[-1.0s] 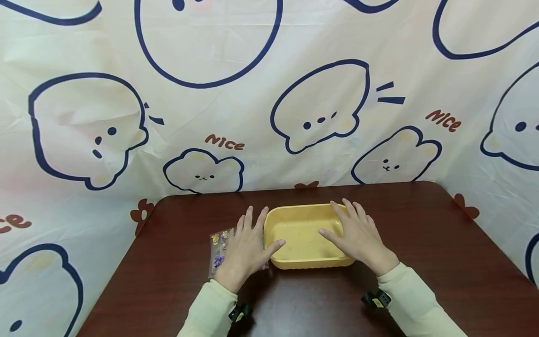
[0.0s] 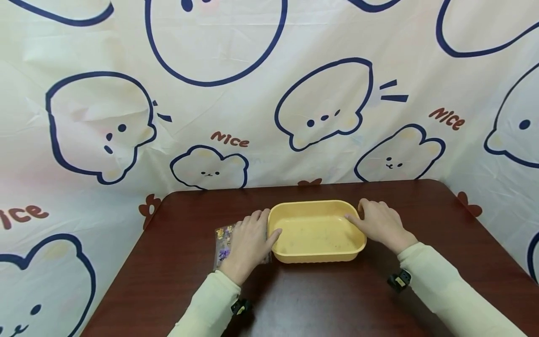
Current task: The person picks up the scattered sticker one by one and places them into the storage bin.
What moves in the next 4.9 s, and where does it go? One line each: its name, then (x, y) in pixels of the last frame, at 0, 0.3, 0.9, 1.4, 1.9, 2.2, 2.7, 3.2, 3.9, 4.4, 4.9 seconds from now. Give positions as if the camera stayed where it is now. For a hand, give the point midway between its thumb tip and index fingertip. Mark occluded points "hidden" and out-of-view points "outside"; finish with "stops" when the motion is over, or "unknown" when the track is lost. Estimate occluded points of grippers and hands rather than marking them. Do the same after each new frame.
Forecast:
left hand: (269, 219) (270, 222) (271, 226) (266, 226) (256, 229) (250, 230) (240, 234) (233, 235) (233, 236) (226, 229) (227, 231)

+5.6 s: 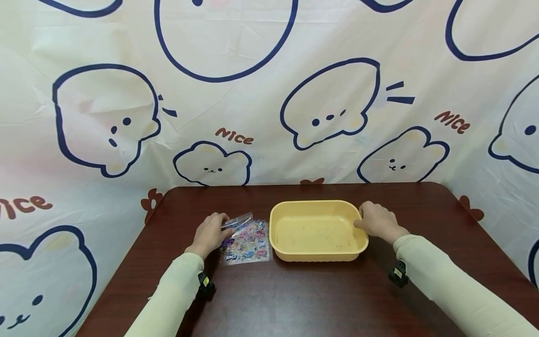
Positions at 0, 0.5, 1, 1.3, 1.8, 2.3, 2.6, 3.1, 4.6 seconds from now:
clear sticker sheet with purple, blue and yellow ponies: (237, 228) (234, 224) (240, 253) (242, 264) (242, 262) (242, 260) (240, 256) (238, 254) (239, 212)
left hand: (227, 226) (223, 219) (221, 225) (226, 233) (234, 250) (233, 248) (233, 237) (226, 235) (218, 203)

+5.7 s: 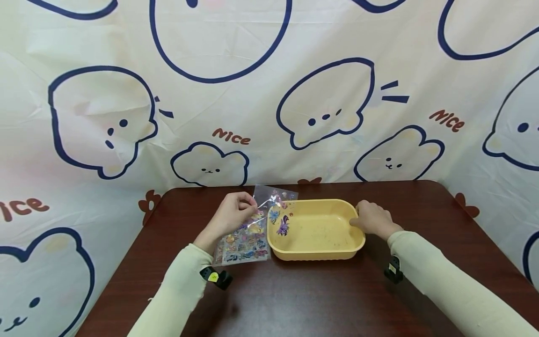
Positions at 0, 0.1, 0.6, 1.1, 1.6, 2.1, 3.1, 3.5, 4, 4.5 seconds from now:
clear sticker sheet with purple, blue and yellow ponies: (271, 211) (274, 211) (289, 219) (293, 224) (295, 226) (298, 234) (313, 235) stops
left hand: (251, 207) (255, 208) (270, 214) (275, 217) (277, 220) (277, 221) (277, 216) (267, 213) (256, 216) (246, 219)

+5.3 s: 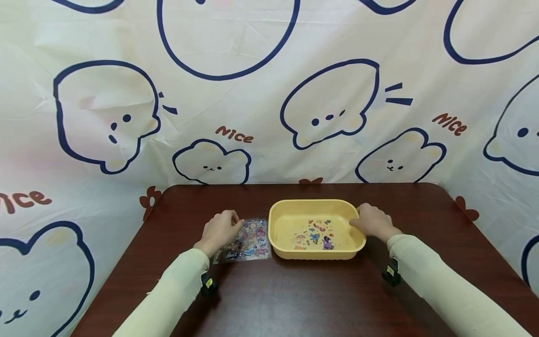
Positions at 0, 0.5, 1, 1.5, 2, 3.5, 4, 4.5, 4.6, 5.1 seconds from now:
clear sticker sheet with a border of colorful stickers: (243, 239) (243, 239) (243, 239) (243, 239) (243, 239) (252, 233) (249, 230) (246, 224) (246, 223) (247, 213)
left hand: (236, 224) (235, 226) (236, 229) (236, 233) (237, 232) (233, 227) (227, 223) (225, 219) (224, 217) (222, 210)

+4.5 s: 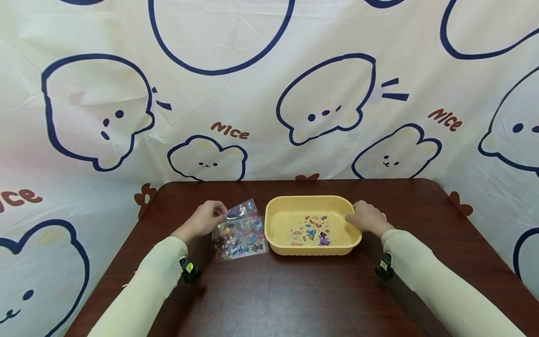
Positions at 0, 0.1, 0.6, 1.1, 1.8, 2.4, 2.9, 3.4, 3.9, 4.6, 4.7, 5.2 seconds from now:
clear sticker sheet with a border of colorful stickers: (239, 224) (239, 222) (238, 212) (234, 202) (247, 196) (264, 199) (277, 206) (288, 209) (293, 220) stops
left hand: (221, 216) (220, 215) (218, 207) (216, 197) (228, 187) (245, 190) (260, 197) (268, 196) (273, 206) (274, 209) (274, 208) (277, 204)

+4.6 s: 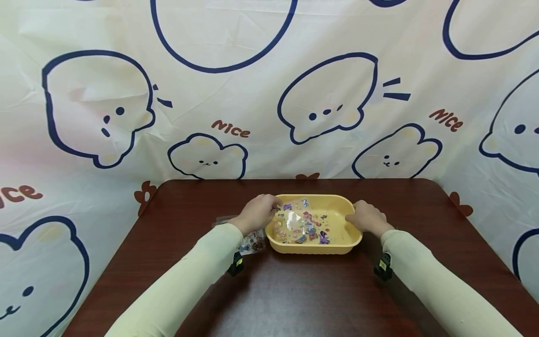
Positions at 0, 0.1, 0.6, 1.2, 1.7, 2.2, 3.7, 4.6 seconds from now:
clear sticker sheet with a border of colorful stickers: (293, 221) (293, 221) (295, 222) (305, 229) stops
left hand: (274, 208) (274, 207) (277, 203) (276, 202) (268, 198) (261, 200) (245, 212) (239, 228)

